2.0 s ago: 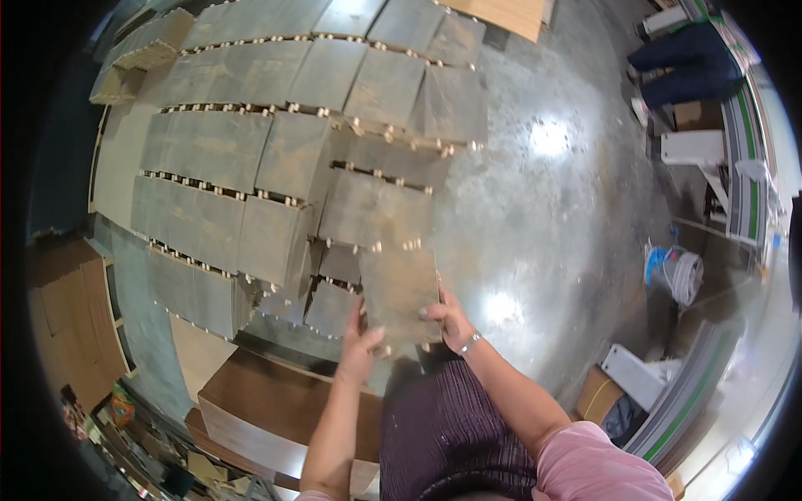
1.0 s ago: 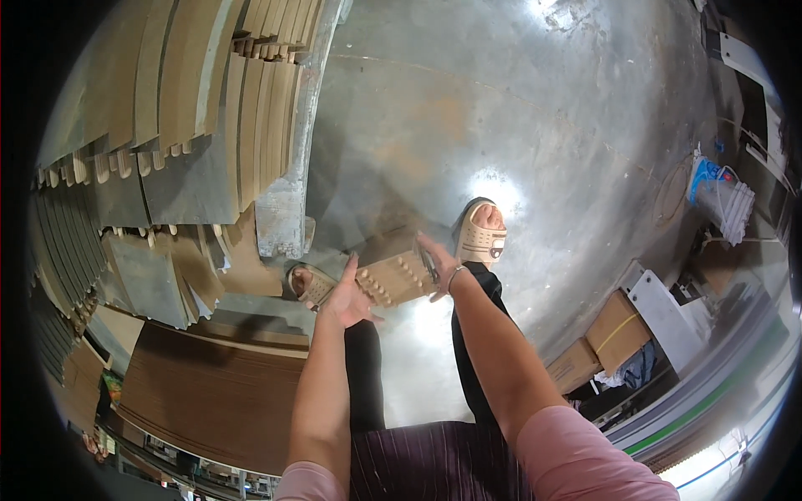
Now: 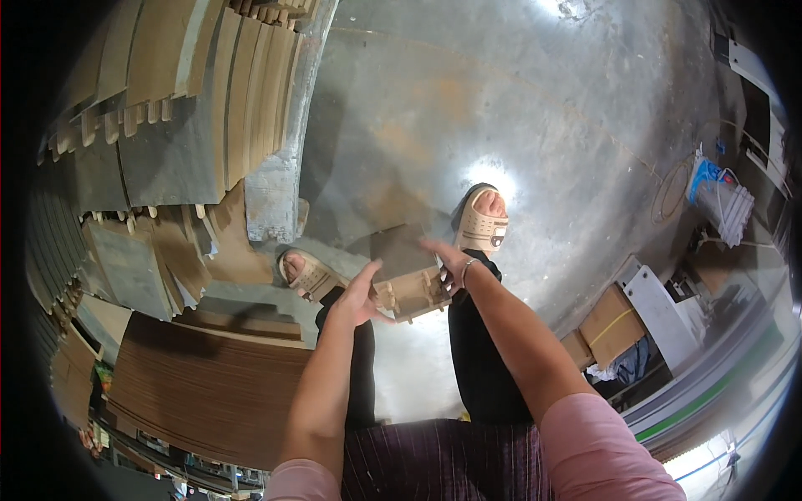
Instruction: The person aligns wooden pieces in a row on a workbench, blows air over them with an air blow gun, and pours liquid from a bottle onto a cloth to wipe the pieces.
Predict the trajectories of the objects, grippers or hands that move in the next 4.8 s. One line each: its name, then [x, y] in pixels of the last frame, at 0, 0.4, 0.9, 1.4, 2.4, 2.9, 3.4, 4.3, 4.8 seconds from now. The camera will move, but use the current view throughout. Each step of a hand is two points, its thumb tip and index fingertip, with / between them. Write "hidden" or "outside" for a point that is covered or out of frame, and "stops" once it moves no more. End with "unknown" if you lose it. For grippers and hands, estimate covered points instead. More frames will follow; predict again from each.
stack of grey wooden panels with dowels: [406, 272] [401, 275] [397, 314] outside outside outside [570, 479] [573, 478] hidden
left hand: [376, 255]/[390, 271] [378, 270]/[391, 276] [377, 340]/[364, 297] outside outside outside/[589, 500] [574, 482]/[579, 474] [575, 478]/[580, 468] [585, 485]/[582, 477]
right hand: [421, 233]/[418, 249] [417, 250]/[422, 258] [428, 313]/[415, 276] outside/[563, 500] outside/[600, 494] outside/[570, 500] [574, 478]/[568, 482] [579, 477]/[581, 476] [598, 489]/[611, 488]

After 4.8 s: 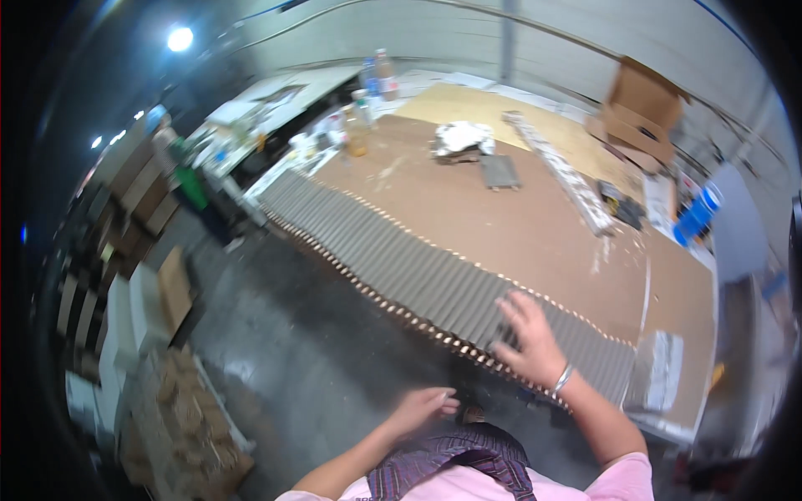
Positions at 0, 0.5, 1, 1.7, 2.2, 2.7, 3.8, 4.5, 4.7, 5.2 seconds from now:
yellow air blow gun: [265, 139] [265, 139] [265, 139] [265, 139] [265, 139] [265, 139] [235, 156] [198, 232] [200, 239] [207, 247]
left hand: [443, 393]/[454, 393] [306, 410]/[327, 394] [313, 472]/[318, 471] [253, 362]/[264, 370] [257, 291]/[260, 297] [260, 196]/[262, 199] [235, 146]/[236, 152] [193, 203]/[195, 214] [197, 211]/[198, 222] [202, 225]/[216, 229]
right hand: [497, 348]/[502, 301] [375, 398]/[347, 374] [327, 308]/[318, 281] [253, 243]/[241, 222] [275, 214]/[273, 194] [271, 219]/[275, 202] [267, 213]/[267, 195] [210, 253]/[217, 237] [206, 258]/[217, 247] [204, 263]/[213, 253]

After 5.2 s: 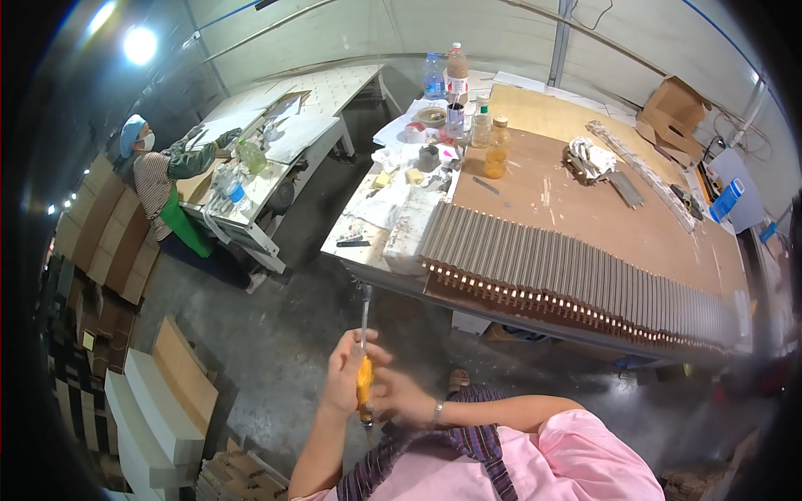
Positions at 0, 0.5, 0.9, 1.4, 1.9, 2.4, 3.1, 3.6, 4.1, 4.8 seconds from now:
yellow air blow gun: [363, 374] [368, 343] [407, 311] [410, 300] [411, 298] [438, 305] [432, 312] [431, 318] [431, 308] [520, 337]
left hand: [356, 344]/[371, 338] [377, 352]/[375, 327] [411, 323]/[402, 305] [413, 313]/[402, 301] [416, 311]/[407, 296] [440, 319]/[432, 304] [437, 329]/[431, 302] [430, 337]/[422, 313] [435, 323]/[424, 305] [516, 349]/[500, 330]
right hand: [365, 401]/[357, 373] [405, 368]/[396, 363] [439, 255]/[433, 229] [443, 250]/[432, 229] [451, 242]/[443, 218] [481, 245]/[478, 220] [449, 305]/[436, 295] [481, 257]/[475, 226] [480, 270]/[469, 240] [515, 267]/[500, 244]

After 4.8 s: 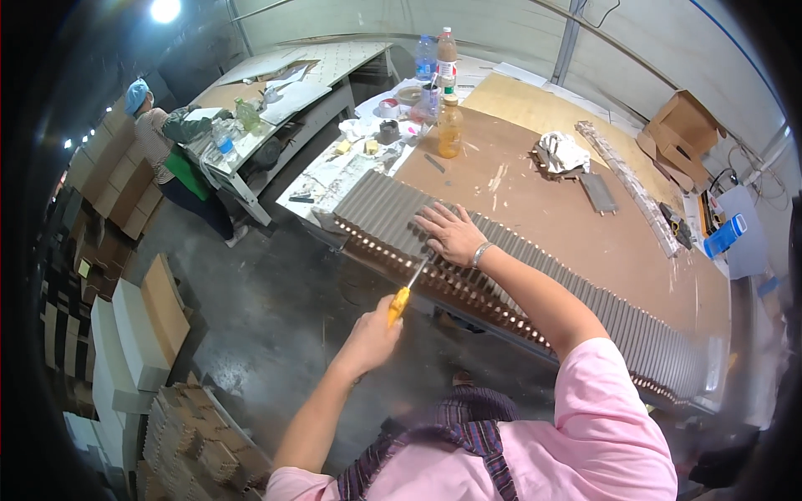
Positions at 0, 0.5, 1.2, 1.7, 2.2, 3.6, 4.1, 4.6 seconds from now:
yellow air blow gun: [397, 304] [408, 302] [389, 277] [409, 312] [427, 329] [462, 339] [450, 333] [451, 342]
left hand: [394, 317]/[387, 295] [407, 316]/[402, 297] [393, 292]/[392, 283] [415, 326]/[411, 311] [429, 344]/[427, 325] [459, 356]/[455, 332] [451, 353]/[446, 329] [453, 361]/[448, 336]

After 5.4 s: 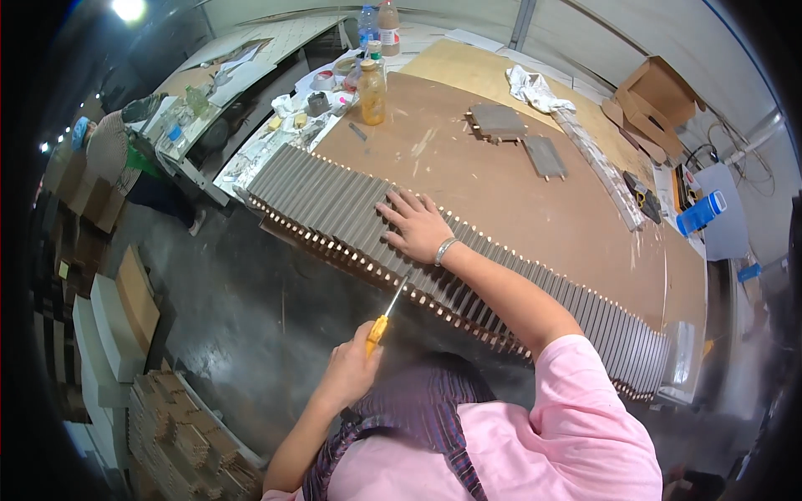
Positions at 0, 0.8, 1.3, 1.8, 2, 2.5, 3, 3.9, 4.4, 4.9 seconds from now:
yellow air blow gun: [377, 331] [424, 359] [440, 365] [405, 337] [400, 336] [428, 359] [450, 384] [461, 389] [446, 395] [449, 399]
left hand: [378, 349]/[373, 324] [425, 380]/[415, 356] [441, 383]/[430, 360] [413, 355]/[403, 336] [412, 353]/[401, 333] [437, 375]/[426, 354] [454, 400]/[445, 380] [471, 404]/[457, 385] [455, 409]/[444, 391] [456, 414]/[444, 396]
right hand: [388, 234]/[380, 203] [464, 279]/[452, 245] [458, 277]/[448, 243] unknown

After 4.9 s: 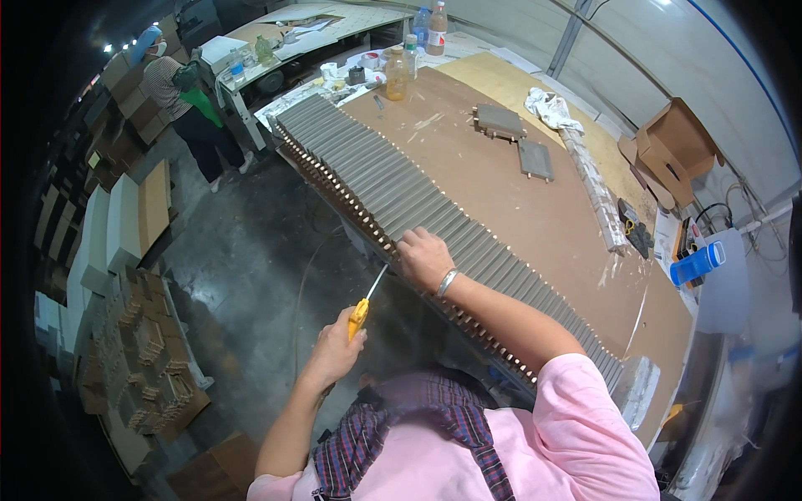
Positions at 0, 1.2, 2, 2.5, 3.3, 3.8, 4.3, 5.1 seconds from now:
yellow air blow gun: [358, 316] [393, 332] [400, 331] [387, 317] [386, 320] [386, 321] [412, 334] [422, 350]
left hand: [359, 332]/[356, 313] [389, 348]/[385, 323] [395, 346]/[392, 321] [387, 333]/[381, 309] [385, 338]/[385, 316] [389, 340]/[385, 316] [410, 350]/[407, 325] [421, 366]/[416, 340]
right hand: [406, 258]/[407, 254] [439, 241]/[441, 219] [438, 248]/[439, 219] [437, 248]/[439, 218] [436, 247]/[437, 218] [445, 249]/[443, 219] [464, 270]/[461, 238] [461, 268]/[459, 237]

